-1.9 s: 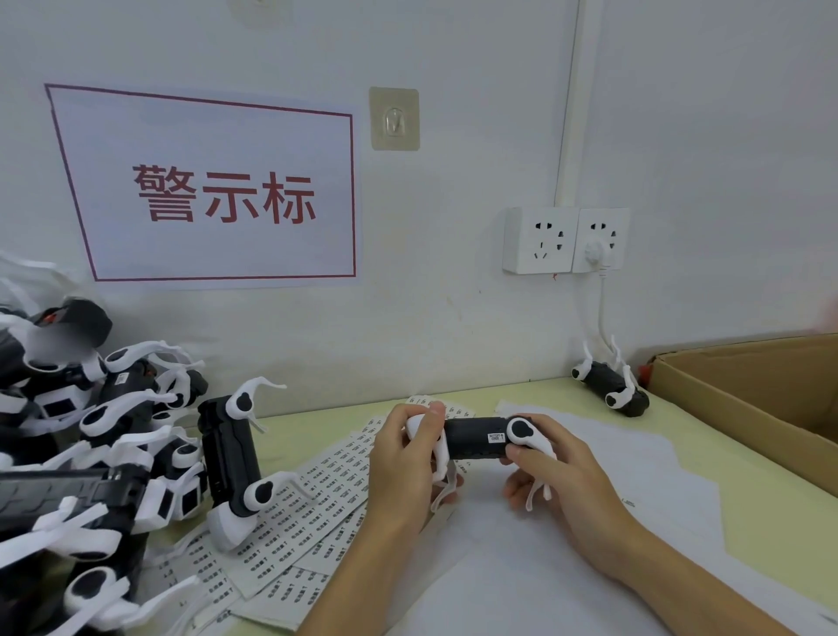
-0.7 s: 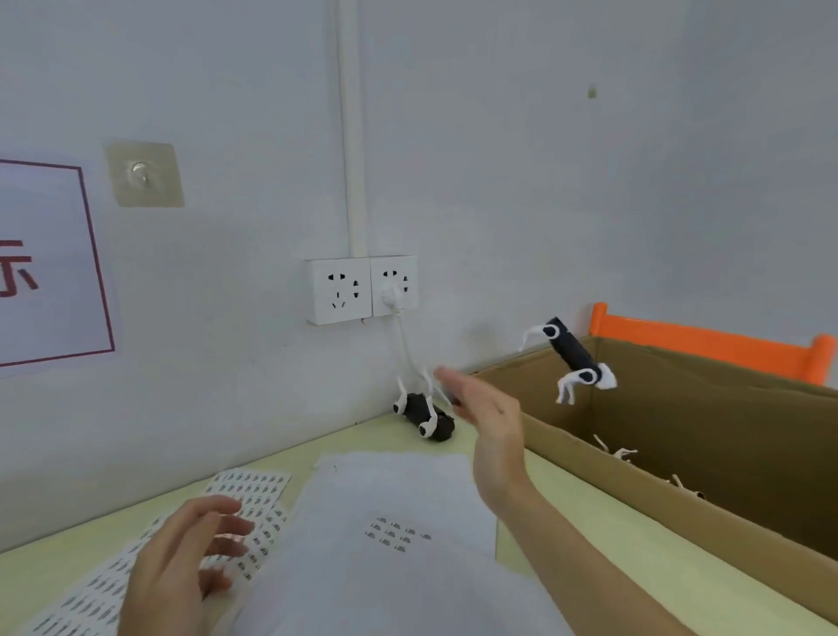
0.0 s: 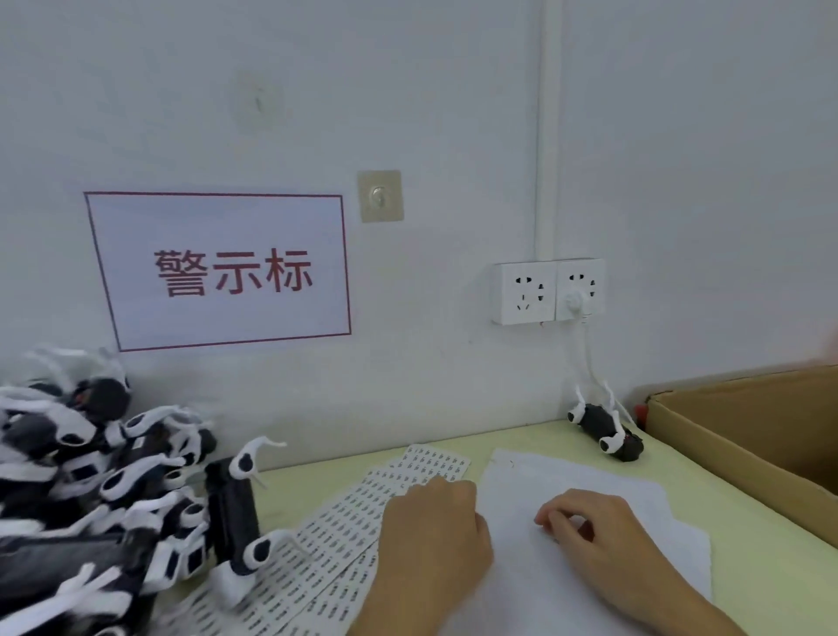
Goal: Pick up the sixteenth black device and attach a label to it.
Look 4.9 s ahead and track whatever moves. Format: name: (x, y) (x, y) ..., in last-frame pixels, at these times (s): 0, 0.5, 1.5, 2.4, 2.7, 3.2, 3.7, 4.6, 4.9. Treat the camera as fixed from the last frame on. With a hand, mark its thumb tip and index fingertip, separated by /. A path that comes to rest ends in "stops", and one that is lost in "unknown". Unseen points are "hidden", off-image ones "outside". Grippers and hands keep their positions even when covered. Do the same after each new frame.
black and white robot dog toy: (233, 514) (241, 513) (451, 436) (438, 460) stops
large, nearly empty label backing sheet: (557, 603) (557, 603) (557, 603) (557, 603) (598, 624) (608, 620) (614, 584) (491, 492) (536, 508)
small white printed label: hidden hidden hidden hidden hidden hidden hidden (619, 336) (603, 358)
left hand: (469, 493)/(463, 509) (309, 497)/(301, 504) (439, 428)/(436, 441) (495, 457)/(486, 459) (592, 557)/(551, 503) (573, 541)/(538, 505) (557, 474)/(540, 430) (606, 348)/(610, 334) (595, 366)/(600, 369)
right hand: (554, 515)/(537, 533) (557, 514)/(542, 538) (553, 508)/(539, 534) (562, 501)/(543, 523) (583, 480)/(558, 484) (596, 530)/(606, 540) (590, 482)/(590, 496) (625, 354)/(611, 361) (593, 362)/(577, 375)

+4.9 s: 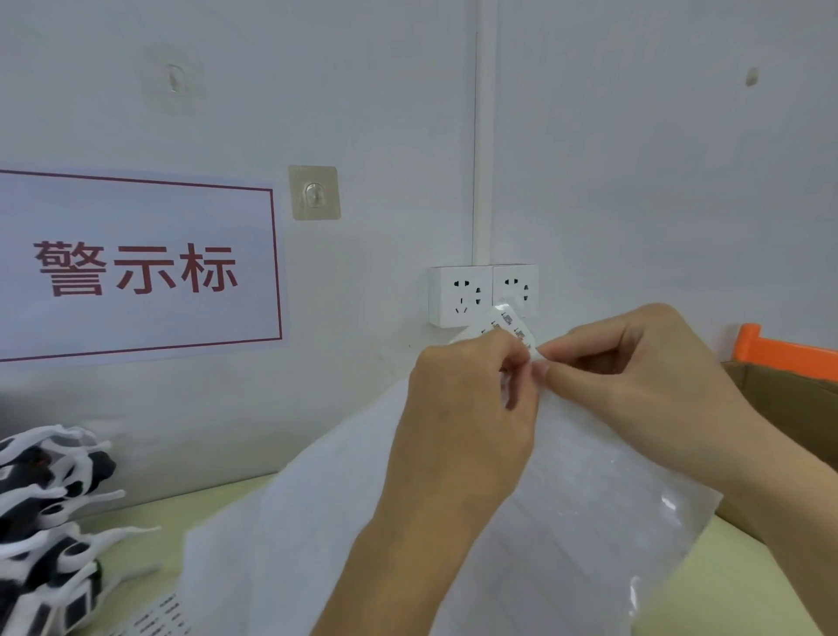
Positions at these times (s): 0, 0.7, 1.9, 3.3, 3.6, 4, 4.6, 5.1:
large, nearly empty label backing sheet: (471, 511) (489, 527) (509, 541) (553, 599) stops
small white printed label: (534, 355) (517, 373) (525, 386) (510, 372) (514, 374) (521, 376) (503, 374) (490, 375)
left hand: (527, 364)/(532, 367) (513, 380)/(515, 392) (519, 386)/(527, 396) (509, 359)/(465, 375) (498, 362)/(452, 375) (503, 371)/(454, 366) (489, 371)/(502, 386) (478, 374)/(488, 386)
right hand: (525, 360)/(510, 373) (521, 383)/(499, 400) (522, 391)/(509, 408) (534, 366)/(513, 395) (534, 375)/(517, 398) (535, 378)/(543, 386) (505, 363)/(507, 384) (518, 352)/(514, 366)

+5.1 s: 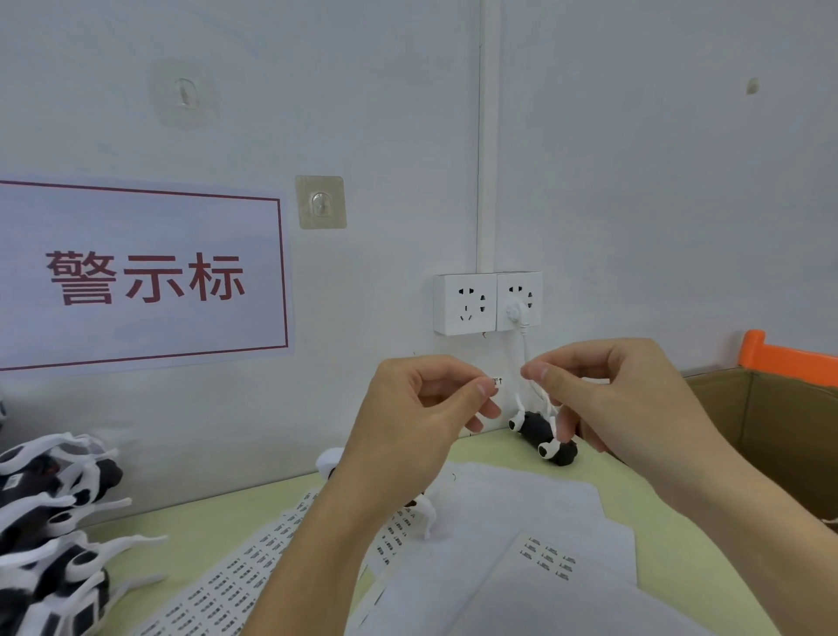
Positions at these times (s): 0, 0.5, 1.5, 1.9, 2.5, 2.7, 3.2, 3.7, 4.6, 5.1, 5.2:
black and white robot dog toy: (377, 476) (377, 476) (396, 475) (397, 473) (419, 532) (412, 544) (435, 510) (401, 506) (410, 505) (416, 508) (417, 508)
small white printed label: (498, 383) (501, 389) (496, 411) (506, 482) (513, 481) (514, 480) (520, 480) (508, 496) (465, 455) (445, 473) (444, 477)
left hand: (485, 382)/(496, 394) (485, 374)/(503, 399) (386, 474)/(358, 469) (380, 446)/(376, 479) (428, 501)/(422, 514) (433, 537)/(413, 532) (446, 499)/(460, 502) (423, 506)/(403, 444) (443, 515)/(431, 446) stops
right hand: (525, 360)/(521, 374) (504, 376)/(506, 391) (503, 407)/(503, 423) (512, 486)/(510, 496) (519, 480)/(516, 490) (520, 481)/(517, 491) (526, 480)/(520, 491) (512, 499)/(510, 510) (463, 446)/(468, 459) (445, 472)/(447, 481) (443, 474)/(447, 481)

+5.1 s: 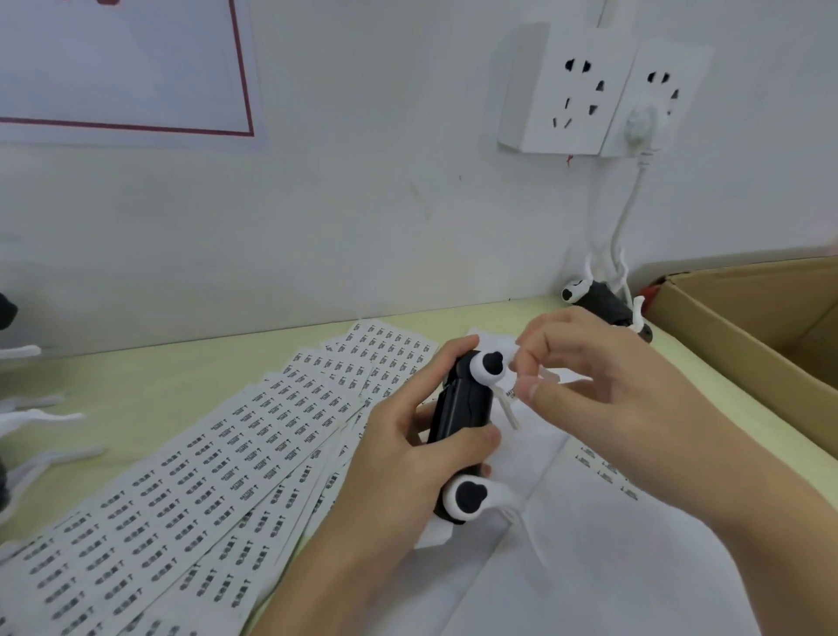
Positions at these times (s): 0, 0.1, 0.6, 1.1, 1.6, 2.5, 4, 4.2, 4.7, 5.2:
small white printed label: (513, 386) (511, 392) (504, 419) (499, 419) (495, 419) (490, 413) (483, 415) (481, 415) (480, 411) (472, 396)
left hand: (501, 442)/(490, 335) (500, 439)/(490, 338) (506, 448)/(507, 349) (505, 446)/(505, 346) (503, 440)/(501, 343) (501, 429)/(495, 341) (489, 430)/(495, 345) (490, 431)/(497, 346) (486, 431)/(496, 345) (481, 418)/(475, 330)
right hand: (514, 384)/(515, 398) (511, 389)/(514, 399) (497, 414)/(508, 423) (494, 409)/(501, 425) (493, 408)/(504, 430) (490, 399)/(494, 423) (490, 407)/(482, 419) (489, 405)/(485, 429) (486, 403)/(481, 420) (500, 378)/(495, 385)

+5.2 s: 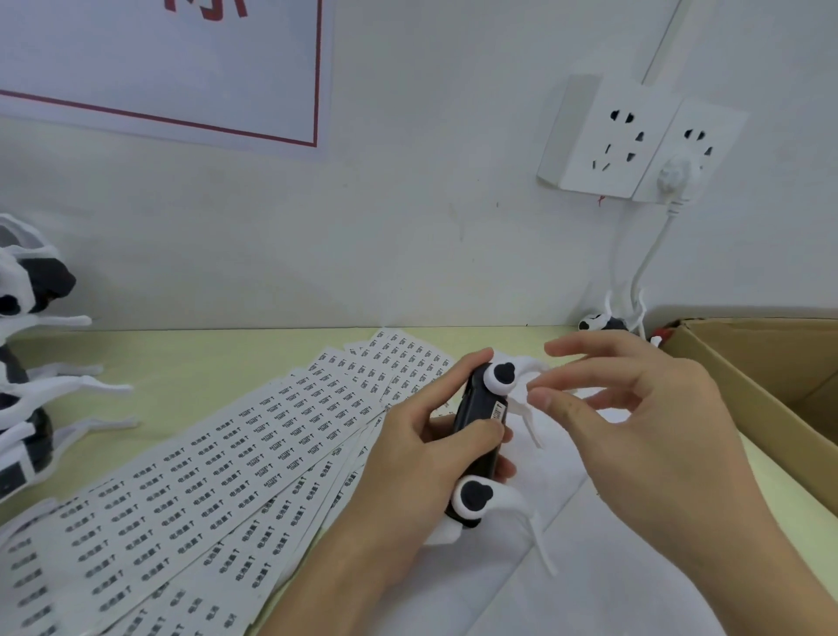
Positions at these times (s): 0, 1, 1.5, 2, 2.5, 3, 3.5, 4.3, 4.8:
black and white robot dog toy: (479, 437) (474, 431) (480, 437) (466, 429) (491, 462) (485, 450) (489, 456) (493, 462) (493, 462)
small white printed label: (498, 412) (494, 406) (499, 413) (511, 416) (527, 434) (525, 421) (519, 431) (517, 439) (515, 439)
left hand: (504, 433)/(505, 350) (506, 427)/(494, 346) (514, 431)/(501, 349) (475, 416)/(494, 355) (497, 447)/(529, 372) (481, 434)/(515, 367) (490, 434)/(530, 371) (503, 460)/(550, 376) (512, 453)/(550, 376)
right hand: (525, 398)/(525, 402) (498, 403)/(480, 381) (501, 412)/(503, 427) (509, 421)/(524, 441) (529, 429)/(540, 455) (525, 421)/(535, 428) (528, 422)/(525, 433) (517, 425)/(525, 448) (513, 422)/(522, 443)

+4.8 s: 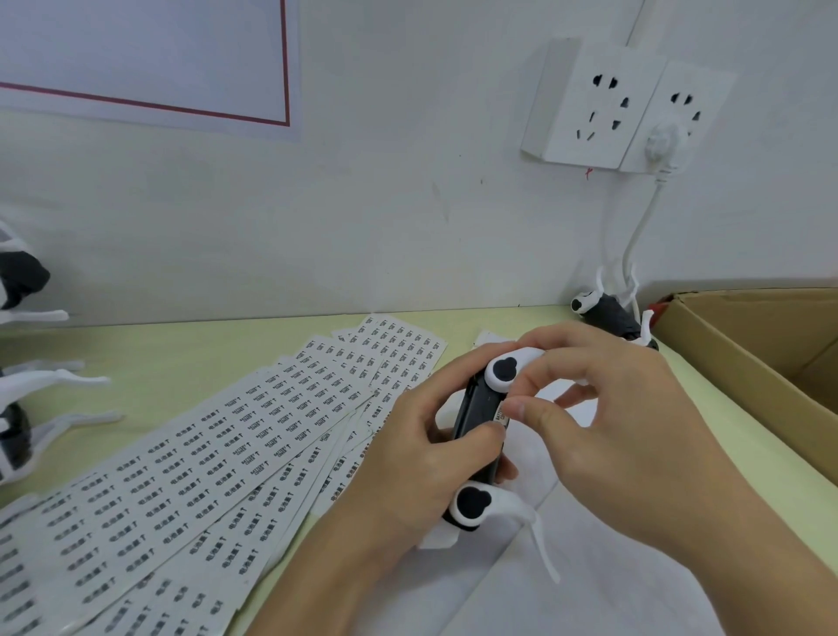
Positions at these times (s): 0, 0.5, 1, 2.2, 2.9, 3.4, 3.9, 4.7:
left hand: (499, 429)/(535, 350) (502, 425)/(534, 351) (504, 418)/(530, 349) (495, 416)/(534, 351) (490, 410)/(529, 340) (492, 418)/(526, 346) (493, 418)/(526, 345) (496, 435)/(529, 347)
right hand: (500, 399)/(508, 419) (499, 398)/(506, 418) (501, 397)/(505, 420) (498, 397)/(499, 412) (492, 394)/(497, 406) (491, 397)/(505, 413) (488, 395)/(503, 407) (490, 398)/(497, 400)

